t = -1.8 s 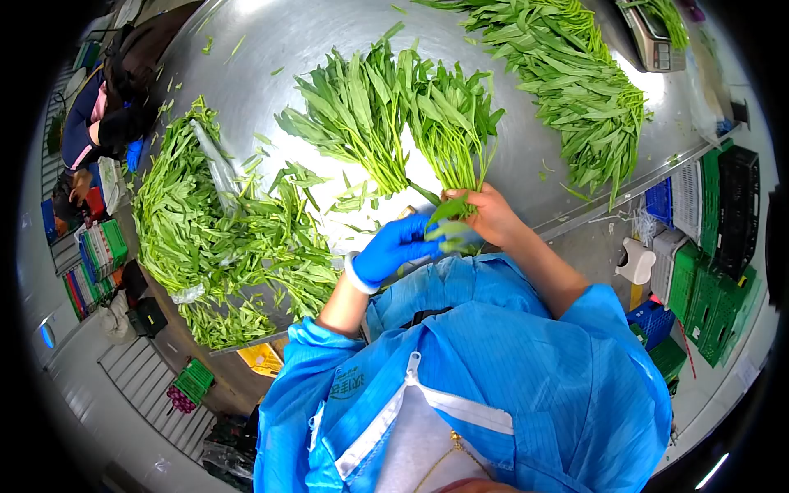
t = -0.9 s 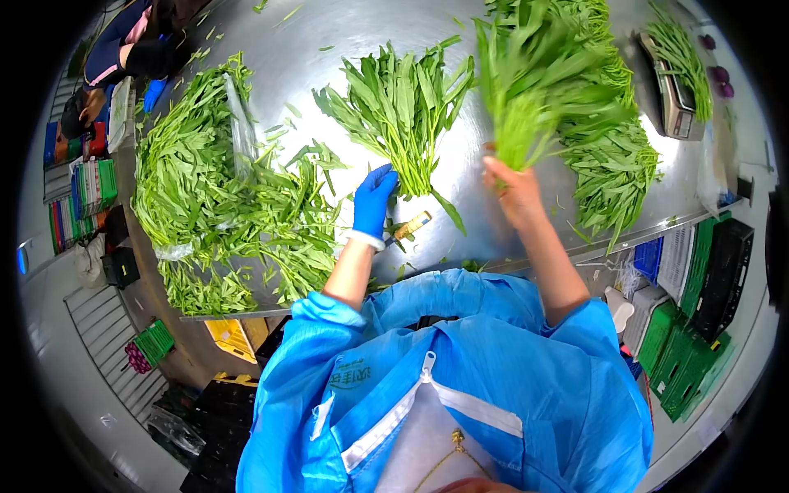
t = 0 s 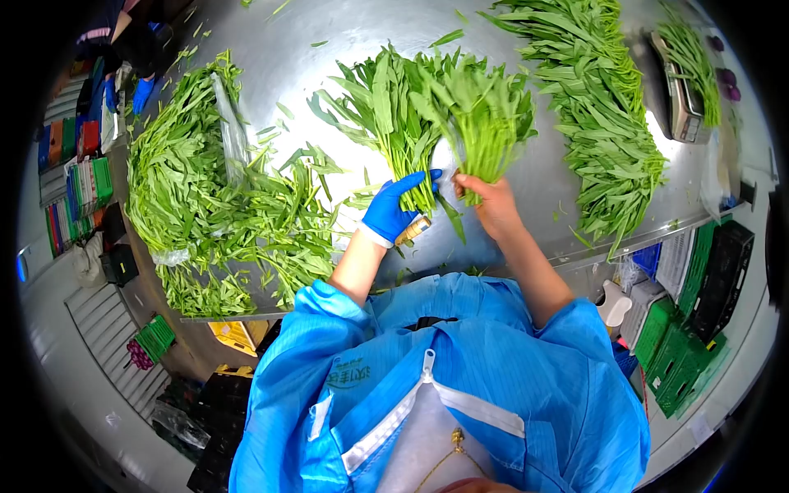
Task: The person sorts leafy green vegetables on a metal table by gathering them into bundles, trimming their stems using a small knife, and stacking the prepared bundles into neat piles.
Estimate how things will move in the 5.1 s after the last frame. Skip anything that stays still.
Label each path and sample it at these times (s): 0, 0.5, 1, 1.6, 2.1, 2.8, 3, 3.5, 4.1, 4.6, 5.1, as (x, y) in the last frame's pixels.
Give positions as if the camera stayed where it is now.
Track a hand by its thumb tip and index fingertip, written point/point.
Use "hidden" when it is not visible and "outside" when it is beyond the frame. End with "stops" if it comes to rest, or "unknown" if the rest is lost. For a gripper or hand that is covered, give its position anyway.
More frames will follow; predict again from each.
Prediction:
bunch of leafy greens: (483, 126) (476, 124) (494, 132) (502, 120) (471, 133) (480, 134) (465, 153) (459, 153) (472, 156) (471, 152) (483, 154)
bunch of leafy greens: (394, 126) (402, 132) (405, 133) (389, 141) (388, 148) (390, 147) (394, 154) (390, 159) (374, 162) (354, 156) (396, 140)
left hand: (417, 178)/(429, 171) (440, 195)/(442, 180) (437, 178)/(444, 167) (414, 192)/(425, 167) (414, 200)/(424, 190) (421, 206)/(428, 188) (419, 227)/(426, 203) (419, 228)/(423, 208) (389, 206)/(396, 200) (406, 197)/(399, 201) (443, 205)/(428, 206)
right hand: (463, 179)/(461, 173) (440, 173)/(449, 160) (461, 182)/(462, 165) (468, 189)/(466, 172) (444, 193)/(447, 183) (453, 198)/(451, 181) (431, 213)/(431, 193) (428, 223)/(424, 196) (456, 220)/(458, 192) stops

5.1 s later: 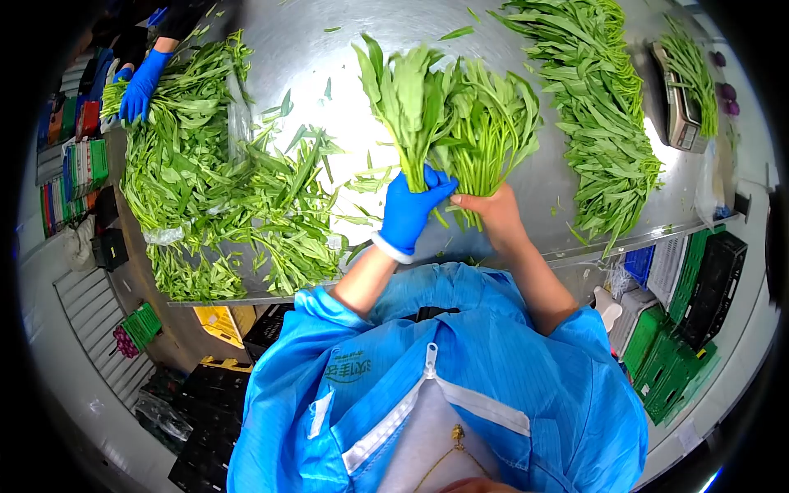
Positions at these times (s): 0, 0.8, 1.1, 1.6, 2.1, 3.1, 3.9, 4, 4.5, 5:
bunch of leafy greens: (488, 138) (485, 161) (474, 148) (472, 150) (487, 147) (485, 123) (541, 122) (482, 121) (497, 133) (460, 142)
bunch of leafy greens: (407, 117) (430, 116) (332, 123) (391, 158) (397, 158) (412, 142) (378, 133) (396, 135) (380, 145) (379, 150)
left hand: (448, 184)/(434, 185) (428, 168)/(421, 161) (405, 171)/(396, 178) (437, 194)/(442, 184) (439, 189)/(448, 177) (451, 205)/(452, 192) (418, 186)/(424, 171) (431, 189)/(438, 172) (401, 184)/(412, 177) (417, 187)/(423, 174)
right hand: (456, 197)/(461, 173) (454, 215)/(459, 185) (459, 205)/(463, 180) (460, 206)/(459, 191) (475, 198)/(468, 197) (452, 187)/(458, 175) (493, 177)/(488, 166) (451, 200)/(451, 189) (478, 207)/(479, 195) (441, 214)/(443, 203)

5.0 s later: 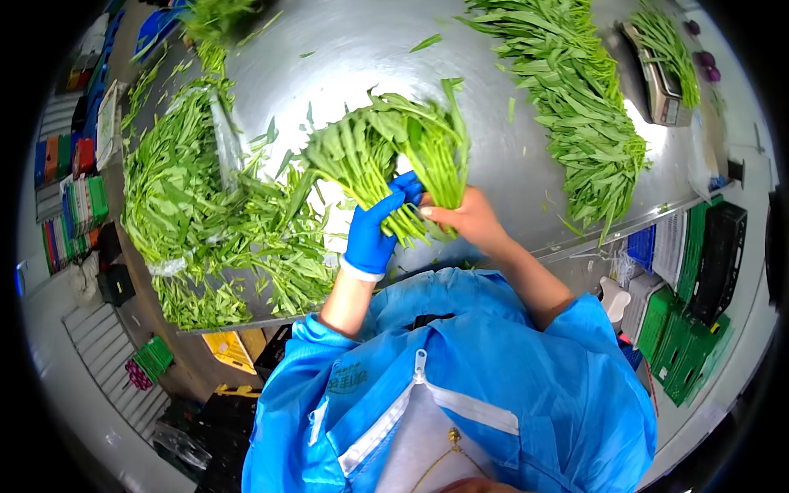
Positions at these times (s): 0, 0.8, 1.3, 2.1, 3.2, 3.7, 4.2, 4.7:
bunch of leafy greens: (434, 148) (468, 99) (436, 144) (434, 152) (428, 157) (425, 160) (428, 174) (417, 194)
bunch of leafy greens: (357, 165) (361, 128) (370, 156) (368, 166) (364, 176) (358, 181) (352, 192) (337, 203)
left hand: (398, 196)/(402, 184) (408, 188)/(414, 173) (401, 217)/(403, 201) (398, 226)/(406, 206) (400, 218)/(406, 208) (397, 219)/(398, 210) (384, 217)/(382, 206) (357, 238)/(364, 227)
right hand: (424, 220)/(425, 209) (436, 196)/(431, 175) (417, 212)/(414, 196) (419, 218)/(415, 199) (421, 229)/(415, 203) (416, 230)/(414, 206) (417, 243)/(415, 211) (393, 261)/(394, 236)

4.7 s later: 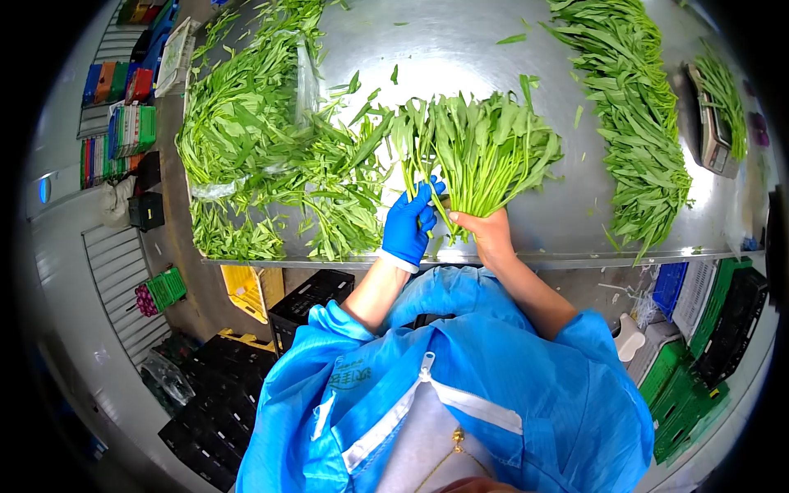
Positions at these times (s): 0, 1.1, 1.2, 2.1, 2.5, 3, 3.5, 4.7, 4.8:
bunch of leafy greens: (488, 160) (453, 168) (447, 173) (435, 154) (439, 176) (459, 178) (466, 175) (538, 131) (574, 119)
bunch of leafy greens: (413, 150) (378, 143) (382, 144) (323, 155) (388, 168) hidden hidden hidden hidden
left hand: (425, 187)/(432, 180) (388, 187)/(386, 183) (373, 184)/(369, 184) (330, 184)/(350, 174) (402, 216)/(415, 213) (408, 219)/(426, 205) (459, 242)/(457, 234) (467, 218)/(472, 217) (452, 215)/(451, 206)
right hand: (453, 216)/(459, 194) (405, 218)/(411, 201) (399, 223)/(404, 205) (384, 221)/(394, 191) (396, 243)/(398, 223) (444, 247)/(435, 220) (468, 242)/(459, 212) (567, 199)/(551, 172) (633, 185)/(614, 161)

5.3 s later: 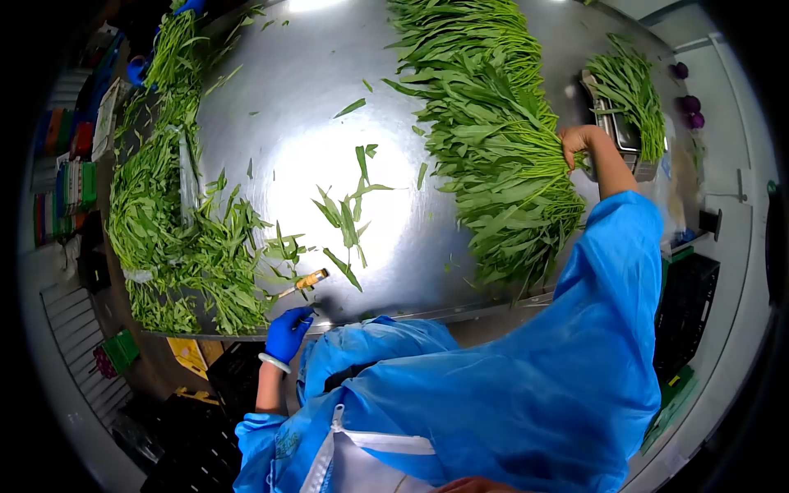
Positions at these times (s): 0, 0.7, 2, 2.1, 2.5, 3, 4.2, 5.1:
bunch of leafy greens: (512, 163) (500, 185) hidden hidden hidden hidden hidden hidden
small knife with yellowish handle: (302, 285) (302, 285) (332, 282) (311, 281) (340, 295) stops
thick bunch of long-stemmed greens: hidden hidden hidden hidden (111, 252) (129, 231) (108, 233) (88, 217)
left hand: (309, 321)/(309, 312) (254, 314)/(246, 300) (219, 289)/(215, 270) (200, 303)/(196, 285) (145, 306)/(145, 303) (129, 282)/(129, 275) (99, 235)/(95, 220) (127, 217)/(120, 208)
right hand: (569, 167)/(557, 152) (399, 220)/(402, 194) (296, 315)/(281, 297) (264, 310)/(248, 293) (130, 269)/(118, 253) (117, 226)/(114, 205) (108, 227)/(100, 209) (62, 210)/(58, 183)

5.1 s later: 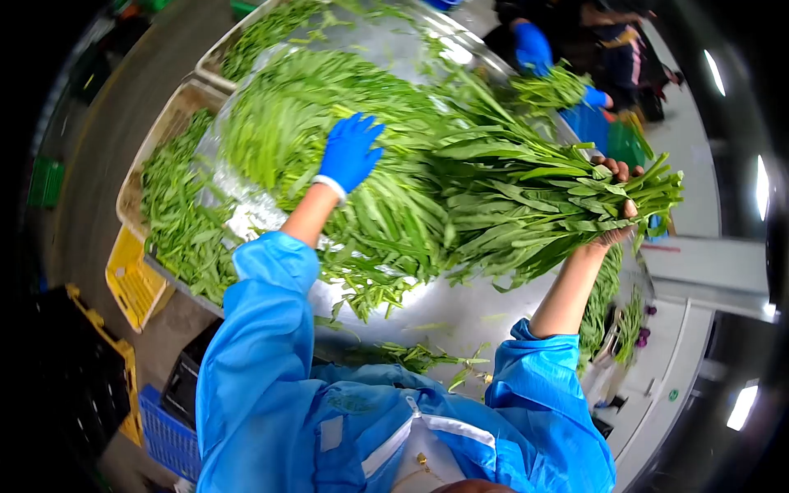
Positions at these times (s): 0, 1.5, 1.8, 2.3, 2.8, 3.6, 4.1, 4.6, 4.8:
small knife with yellowish handle: (483, 376) (483, 376) (483, 376) (483, 376) (483, 376) (473, 369) (467, 371) (453, 359) (469, 372)
thick bunch of long-stemmed greens: (555, 203) (541, 358) (537, 355) (494, 353) (473, 354) (427, 388) (440, 397) (434, 405) (463, 383)
left hand: (380, 150)/(382, 125) (505, 342)/(516, 325) (512, 293)/(514, 286) (512, 316)/(513, 299) (498, 315)/(498, 308) (453, 374)/(453, 358) (465, 382)/(465, 370) (461, 374)/(459, 364) (471, 359)/(474, 345)
right hand: (626, 207)/(634, 169) (577, 337)/(566, 315) (560, 341)/(555, 319) (502, 346)/(531, 309) (460, 370)/(463, 338) (487, 383)/(489, 375) (483, 394)/(488, 382) (469, 381)/(472, 373) (478, 388)/(481, 375)

